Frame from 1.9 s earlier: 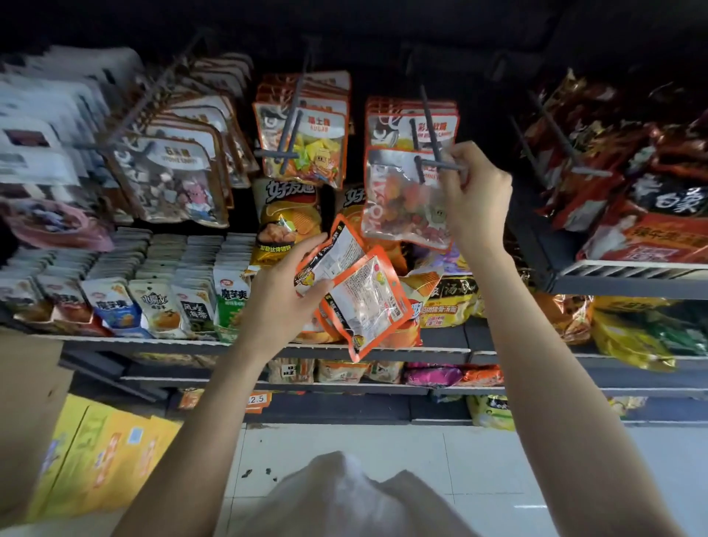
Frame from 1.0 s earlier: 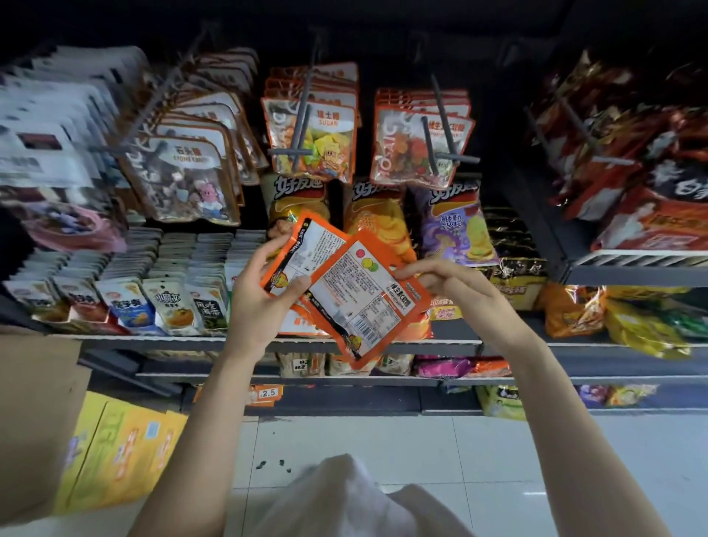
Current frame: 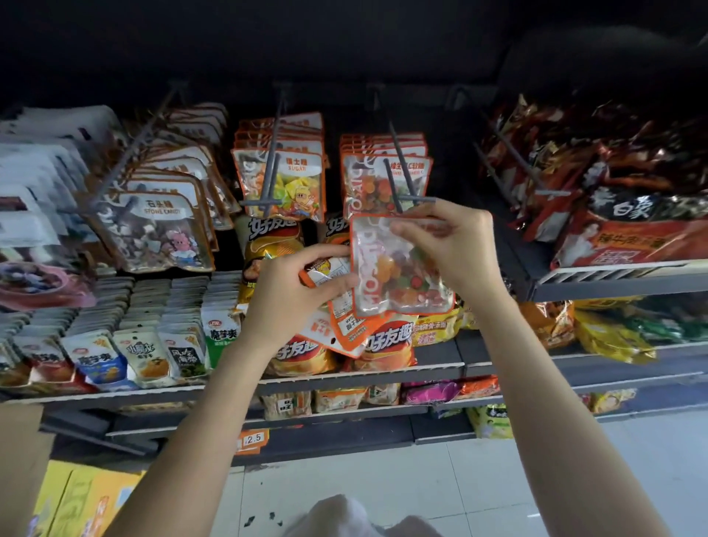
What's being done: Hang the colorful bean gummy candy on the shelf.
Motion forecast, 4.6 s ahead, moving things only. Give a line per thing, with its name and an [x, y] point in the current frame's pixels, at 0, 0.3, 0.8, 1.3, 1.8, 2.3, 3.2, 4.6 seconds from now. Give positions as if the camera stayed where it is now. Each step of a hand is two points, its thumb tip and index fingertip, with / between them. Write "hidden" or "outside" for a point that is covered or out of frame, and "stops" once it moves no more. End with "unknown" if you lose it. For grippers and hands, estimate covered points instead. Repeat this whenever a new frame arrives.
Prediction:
orange-edged vitamin C gummy pouch: [398, 266] [392, 253] [386, 207] [380, 180] stops
Swiss sugar pouch with purple candies: [345, 304] [349, 297] [353, 262] [339, 277] [343, 319] [433, 258] [286, 253] [271, 190]
Swiss sugar pouch with orange candies: [324, 330] [328, 313] [333, 295] [309, 325] [329, 377] [302, 309] [266, 313] [219, 305]
left hand: [361, 277]/[354, 250] [364, 262]/[354, 238] [351, 245]/[337, 224] [328, 277]/[323, 247] [328, 313]/[318, 282] [305, 288]/[310, 261] [263, 253]/[253, 245] [205, 289]/[196, 266]
right hand: [393, 224]/[400, 213] [406, 210]/[427, 195] [394, 218]/[406, 187] [403, 225]/[403, 211] [401, 330]/[381, 302] [460, 248]/[459, 244] [301, 249]/[303, 207] [302, 195]/[298, 160]

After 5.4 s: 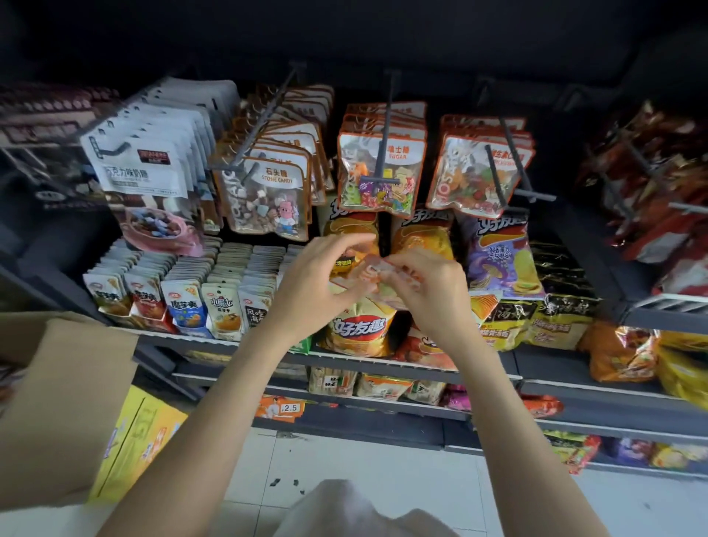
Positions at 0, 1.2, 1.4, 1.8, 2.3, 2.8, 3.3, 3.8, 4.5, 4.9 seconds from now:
Swiss sugar pouch with orange candies: [374, 279] [366, 243] [368, 233] [371, 227] [380, 173] stops
left hand: [377, 280]/[375, 237] [335, 220]/[327, 216] [333, 210]/[328, 200] [355, 212]/[328, 176] [365, 203]/[339, 140] [365, 252]/[348, 207] [70, 457]/[89, 437] outside outside outside
right hand: [385, 270]/[384, 262] [396, 221]/[398, 210] [405, 213]/[396, 201] [405, 205]/[400, 187] [389, 197]/[401, 142] [403, 236]/[408, 208] [219, 432]/[221, 408] outside [16, 418]/[5, 383] [36, 389]/[37, 377]

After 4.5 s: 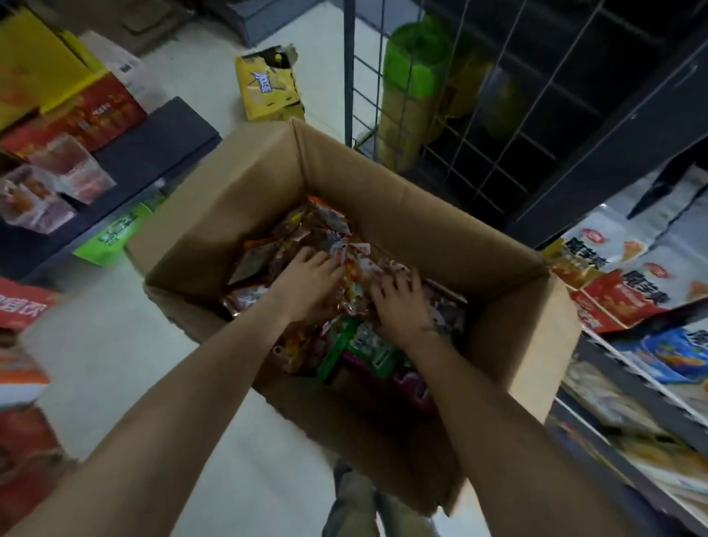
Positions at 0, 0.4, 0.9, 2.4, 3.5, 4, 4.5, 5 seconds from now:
orange-edged color bead candy pouch: hidden hidden [333, 223] outside hidden hidden hidden hidden
left hand: [332, 299]/[345, 259] [347, 282]/[350, 273] [298, 211]/[294, 211] outside unknown
right hand: [373, 316]/[371, 268] [398, 295]/[395, 276] [432, 272]/[430, 268] unknown

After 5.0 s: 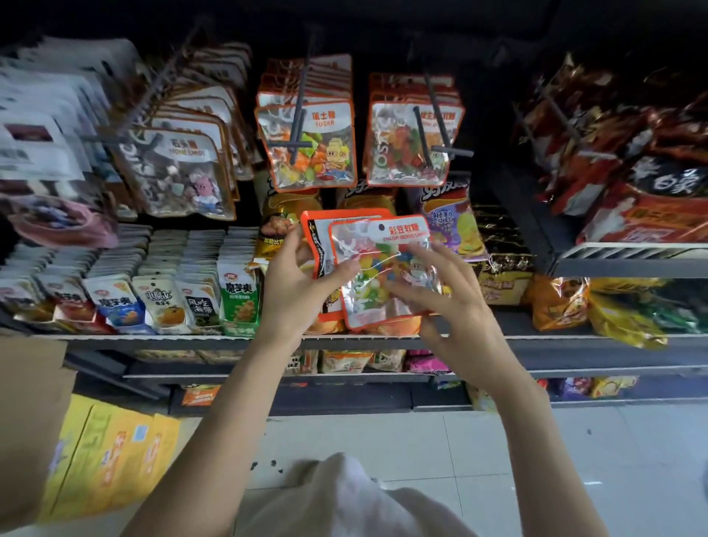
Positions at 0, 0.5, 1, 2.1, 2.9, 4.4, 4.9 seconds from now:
colorful bean gummy pouch: [384, 269] [430, 223] [421, 201] [422, 133] [422, 133] hidden hidden
orange-edged color bead candy pouch: [321, 255] [364, 225] [358, 224] [419, 256] [416, 208] [414, 139] [414, 139]
left hand: [360, 261]/[334, 226] [392, 228]/[371, 195] [376, 220]/[360, 192] [385, 294]/[407, 287] [384, 196]/[369, 150] [271, 292]/[275, 272] outside
right hand: [423, 309]/[387, 280] [450, 222]/[475, 170] [439, 203]/[444, 165] [460, 248]/[451, 248] [455, 173]/[450, 172] [367, 270]/[363, 263] [49, 468]/[34, 451]

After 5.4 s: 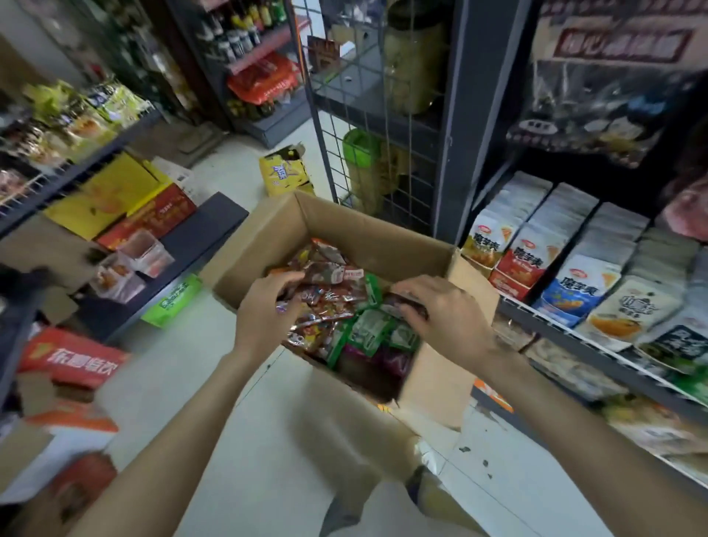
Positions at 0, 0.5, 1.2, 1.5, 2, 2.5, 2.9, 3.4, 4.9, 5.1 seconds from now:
orange-edged vitamin C gummy pouch: hidden hidden hidden hidden [337, 270] [406, 255] [631, 356] outside hidden hidden
Swiss sugar pouch with purple candies: hidden hidden hidden hidden [312, 246] [339, 222] [538, 294] outside outside outside
orange-edged candy pouch: hidden hidden hidden hidden hidden [332, 175] [487, 280] outside outside outside
brown-edged candy pouch: hidden hidden hidden hidden hidden [315, 272] [492, 374] outside outside outside
left hand: [294, 297]/[300, 276] [306, 282]/[309, 243] [307, 285]/[307, 259] [298, 289]/[311, 257] [291, 273]/[312, 246] [317, 234]/[313, 192] [524, 312]/[518, 257] outside outside outside
right hand: [404, 306]/[395, 290] [330, 276]/[324, 243] [329, 282]/[331, 271] [339, 277]/[339, 276] [354, 276]/[348, 265] [446, 265]/[440, 252] [680, 378]/[664, 355] outside unknown

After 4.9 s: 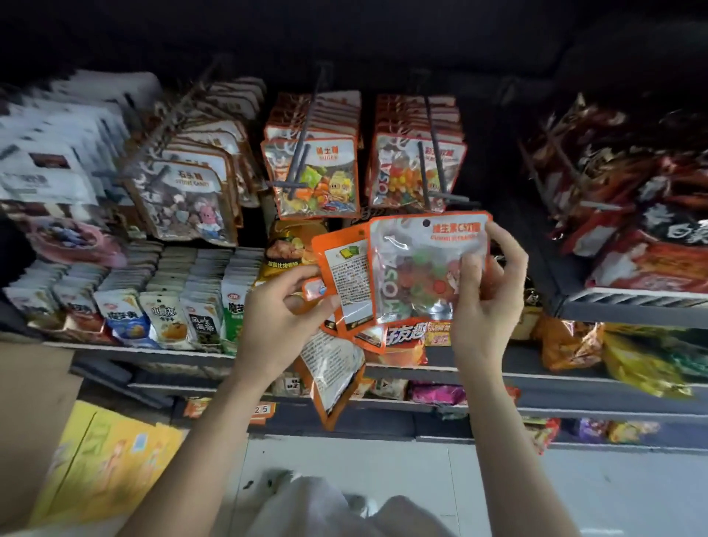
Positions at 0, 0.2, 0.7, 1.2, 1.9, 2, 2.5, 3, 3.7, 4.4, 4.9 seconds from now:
orange-edged vitamin C gummy pouch: [428, 267] [437, 242] [420, 198] [416, 180] stops
Swiss sugar pouch with purple candies: [350, 277] [360, 267] [341, 266] [323, 268] [296, 278] [299, 266] [314, 224] [299, 237] [297, 189] stops
orange-edged candy pouch: [365, 332] [370, 321] [339, 316] [326, 322] [289, 318] [293, 310] [257, 292] [268, 291] [274, 260] [280, 299] [292, 285]
brown-edged candy pouch: [331, 371] [338, 362] [310, 354] [291, 359] [275, 367] [271, 368] [237, 360] [245, 333] [250, 305] [220, 358] [246, 345]
left hand: [339, 299]/[334, 274] [348, 292]/[339, 263] [316, 288]/[311, 264] [299, 292]/[291, 266] [282, 296]/[276, 268] [273, 295]/[266, 267] [239, 290]/[229, 259] [256, 263]/[249, 229] [260, 240]/[252, 205] [243, 287]/[232, 281] [283, 285]/[278, 282]
right hand: [475, 252]/[481, 227] [474, 242]/[464, 209] [431, 198]/[437, 175] [397, 302]/[380, 251] [312, 305]/[291, 280] [328, 279]/[319, 263] [351, 242]/[359, 232] [330, 253]/[345, 240] [299, 204]/[325, 179] [299, 299]/[324, 278] [316, 290]/[308, 292]

